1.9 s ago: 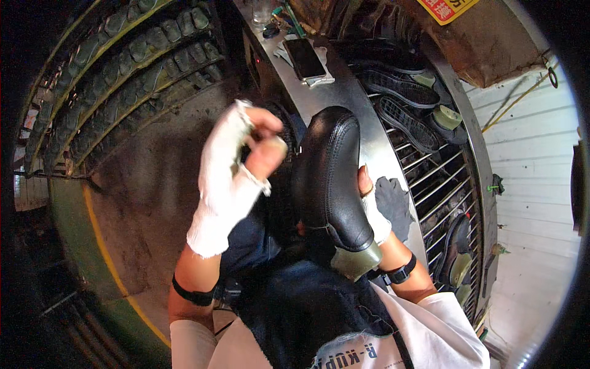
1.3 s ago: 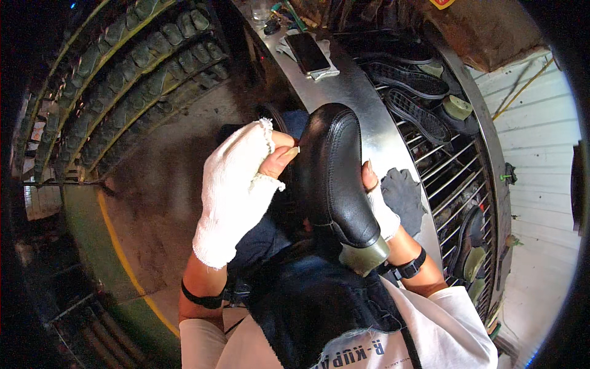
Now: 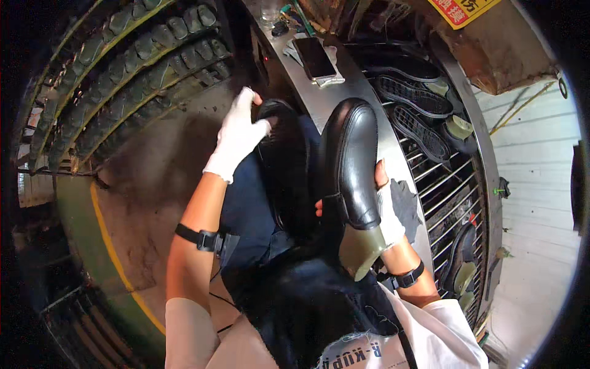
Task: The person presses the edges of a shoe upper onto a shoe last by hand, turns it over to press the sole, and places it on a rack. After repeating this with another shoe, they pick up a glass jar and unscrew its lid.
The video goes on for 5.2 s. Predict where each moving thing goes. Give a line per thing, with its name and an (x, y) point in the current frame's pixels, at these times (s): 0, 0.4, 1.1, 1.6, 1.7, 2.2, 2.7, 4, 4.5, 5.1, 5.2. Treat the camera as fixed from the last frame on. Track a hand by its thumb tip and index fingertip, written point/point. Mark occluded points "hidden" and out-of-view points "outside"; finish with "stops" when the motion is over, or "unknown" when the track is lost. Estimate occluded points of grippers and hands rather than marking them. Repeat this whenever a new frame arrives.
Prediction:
black leather shoe on green last: (352, 175) (305, 177) (286, 178) (276, 184) (259, 185) (255, 218) (346, 191) (337, 166) (288, 194) (287, 175) (287, 171)
black rubber sole: (286, 166) (255, 149) (243, 153) (232, 137) (249, 125) (260, 167) (354, 126) (310, 170) (285, 189) (302, 204) (306, 229)
left hand: (267, 117)/(255, 104) (224, 103)/(264, 92) (215, 95)/(268, 83) (263, 200)/(241, 108) (246, 195)/(218, 108) (185, 224)/(225, 137) (337, 194)/(319, 117) (348, 231)/(288, 146) (278, 245)/(307, 230) (295, 230)/(294, 187) (299, 255)/(306, 218)
right hand: (382, 161)/(328, 169) (346, 156)/(305, 165) (320, 155)/(285, 170) (304, 165)/(280, 192) (290, 172)/(275, 196) (300, 206)/(289, 178) (355, 160)/(350, 73) (366, 233)/(364, 182) (312, 159)/(305, 141) (323, 214)/(318, 192) (333, 245)/(327, 216)

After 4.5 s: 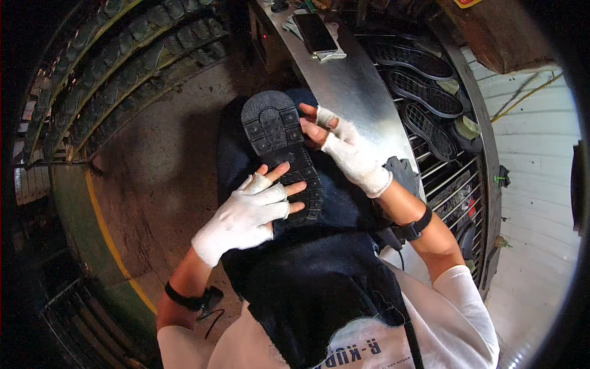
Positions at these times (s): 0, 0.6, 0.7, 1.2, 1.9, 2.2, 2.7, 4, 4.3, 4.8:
black leather shoe on green last: (284, 161) (283, 133) (282, 129) (277, 103) (289, 136) (328, 140) (279, 181) (359, 155) (469, 208) (467, 235)
black rubber sole: (281, 155) (299, 170) (303, 195) (282, 126) (300, 172) (393, 166) (298, 147) (327, 154) (451, 204) hidden
left hand: (273, 216)/(303, 200) (291, 198)/(290, 150) (295, 224)/(303, 182) (277, 139)/(264, 114) (251, 133)/(271, 121) (268, 149)/(250, 108) (206, 134)/(247, 122) (342, 131)/(327, 75) (241, 130)/(250, 118) (262, 124)/(265, 116)
right hand: (310, 122)/(302, 108) (321, 177)/(316, 155) (332, 211)/(326, 180) (286, 134)/(290, 111) (305, 173)/(277, 107) (455, 115)/(346, 90) (318, 190)/(317, 181) (386, 180)/(372, 169) (473, 220)/(469, 212) (418, 156)/(431, 132)

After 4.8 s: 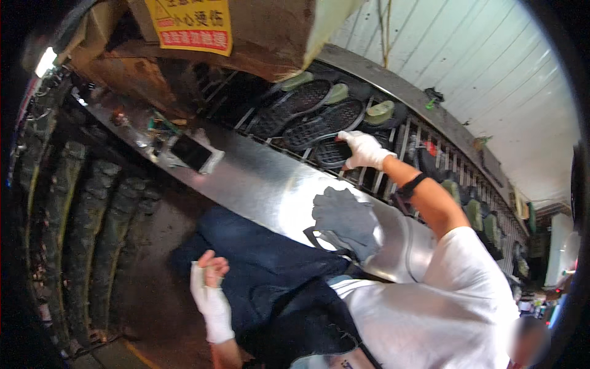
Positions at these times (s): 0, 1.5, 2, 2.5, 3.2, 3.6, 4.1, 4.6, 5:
black leather shoe on green last: (379, 118) (309, 207) (235, 270) (232, 262) (230, 287) (213, 308) (234, 326) (268, 307) (202, 294)
black rubber sole: (336, 152) (259, 277) (232, 296) (179, 264) (187, 284) (185, 264) (213, 286) (239, 258) (166, 281)
left hand: (207, 267)/(208, 252) (227, 227)/(221, 206) (191, 239)/(195, 223) (139, 249)/(160, 215) (146, 272)/(174, 225) (196, 331)/(149, 268) (192, 347)/(197, 274) (265, 294)/(213, 248) (193, 285)/(153, 276)
right hand: (345, 168)/(340, 139) (356, 219)/(336, 200) (250, 251)/(242, 260) (238, 227)/(230, 247) (243, 251)/(244, 274) (218, 285)/(238, 294) (262, 295)/(246, 284) (239, 305)/(198, 272) (279, 322)/(244, 253)

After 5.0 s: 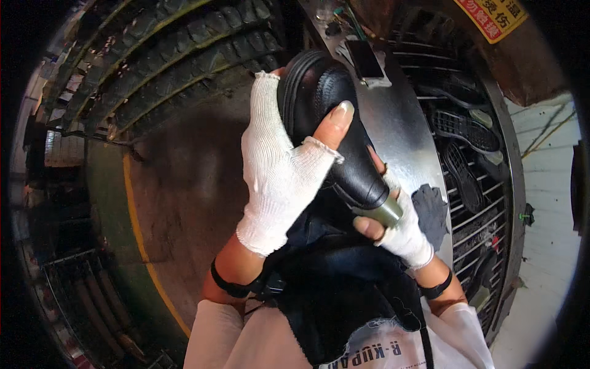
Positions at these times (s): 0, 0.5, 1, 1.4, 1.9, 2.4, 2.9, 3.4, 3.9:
black leather shoe on green last: (339, 134) (375, 169) (333, 176) (338, 158) (330, 119) (325, 104) (352, 148) (324, 163) (331, 163)
black rubber sole: (295, 97) (339, 157) (327, 174) (334, 174) (328, 166) (328, 152) (351, 201) (326, 138) (328, 127)
left hand: (352, 116)/(305, 76) (383, 213)/(339, 138) (310, 220)/(337, 218) (331, 156)/(324, 115) (326, 155)/(318, 127) (324, 133)/(320, 112) (315, 160)/(323, 155) (251, 107)/(278, 103) (275, 148)/(307, 124)
right hand: (355, 228)/(368, 151) (401, 229)/(396, 183) (345, 156)/(344, 131) (344, 142)/(342, 134) (341, 154)/(346, 138) (332, 131)/(333, 104) (375, 193)/(360, 124) (377, 195)/(348, 170) (326, 177)/(343, 112)

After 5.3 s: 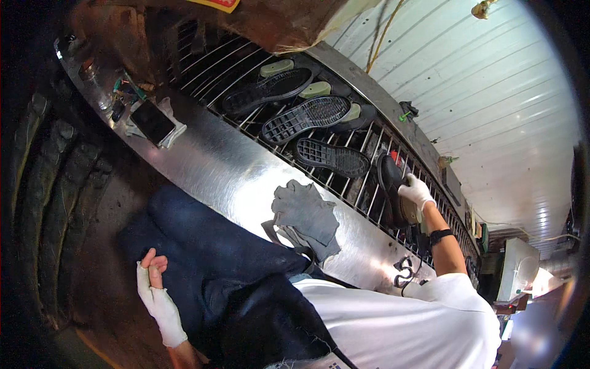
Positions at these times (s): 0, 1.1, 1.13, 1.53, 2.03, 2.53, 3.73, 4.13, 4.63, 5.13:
black leather shoe on green last: (395, 189) (407, 201) stops
black leather shoe on green last: (350, 117) (350, 117) (350, 117) (345, 124) (232, 232) (188, 269) (159, 290) (147, 318) (179, 323) (209, 339)
black rubber sole: (306, 118) (196, 248) (195, 246) (193, 244) (214, 275) (187, 254) (139, 267) (128, 258) (163, 268) (198, 235)
left hand: (149, 265)/(152, 250) (193, 254)/(182, 237) (193, 253)/(183, 237) (191, 253)/(182, 239) (159, 221)/(158, 191) (168, 209)/(156, 197) (93, 263)/(123, 208) (130, 338)/(92, 264) (141, 335)/(149, 266) (217, 299)/(161, 230)
right hand: (397, 187)/(399, 174) (337, 127)/(342, 129) (344, 120)/(349, 129) (354, 109)/(347, 116) (284, 236)/(260, 217) (218, 231)/(207, 249) (196, 240)/(192, 263) (172, 282)/(199, 298) (224, 288)/(195, 274) (203, 306)/(151, 250)

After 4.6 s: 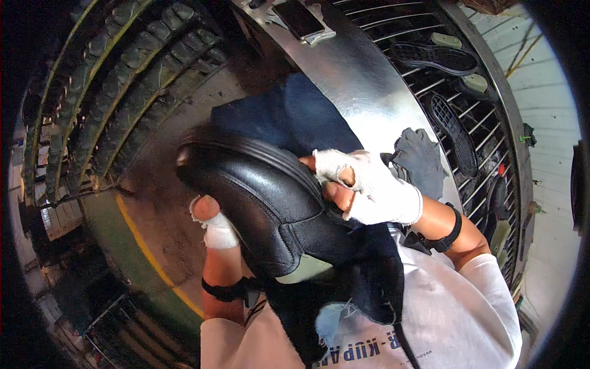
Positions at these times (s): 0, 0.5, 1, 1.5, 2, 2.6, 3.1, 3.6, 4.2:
black leather shoe on green last: (263, 208) (354, 211) (318, 141) (346, 126) (299, 161) (289, 131) (292, 125) (291, 141) (305, 174)
black rubber sole: (258, 152) (333, 125) (279, 137) (309, 142) (301, 158) (315, 179) (310, 168) (312, 185) (292, 198)
left hand: (197, 206)/(249, 139) (348, 191)/(308, 91) (331, 168)/(240, 99) (328, 202)/(317, 127) (275, 126)/(257, 96) (295, 180)/(281, 146) (282, 134)/(266, 110) (301, 184)/(262, 104) (294, 123)/(245, 80)
right hand: (327, 196)/(303, 167) (334, 189)/(295, 98) (350, 200)/(345, 133) (351, 176)/(339, 111) (287, 105)/(288, 92) (316, 164)/(313, 138) (293, 134)/(286, 103) (310, 150)/(285, 108) (332, 181)/(307, 157)

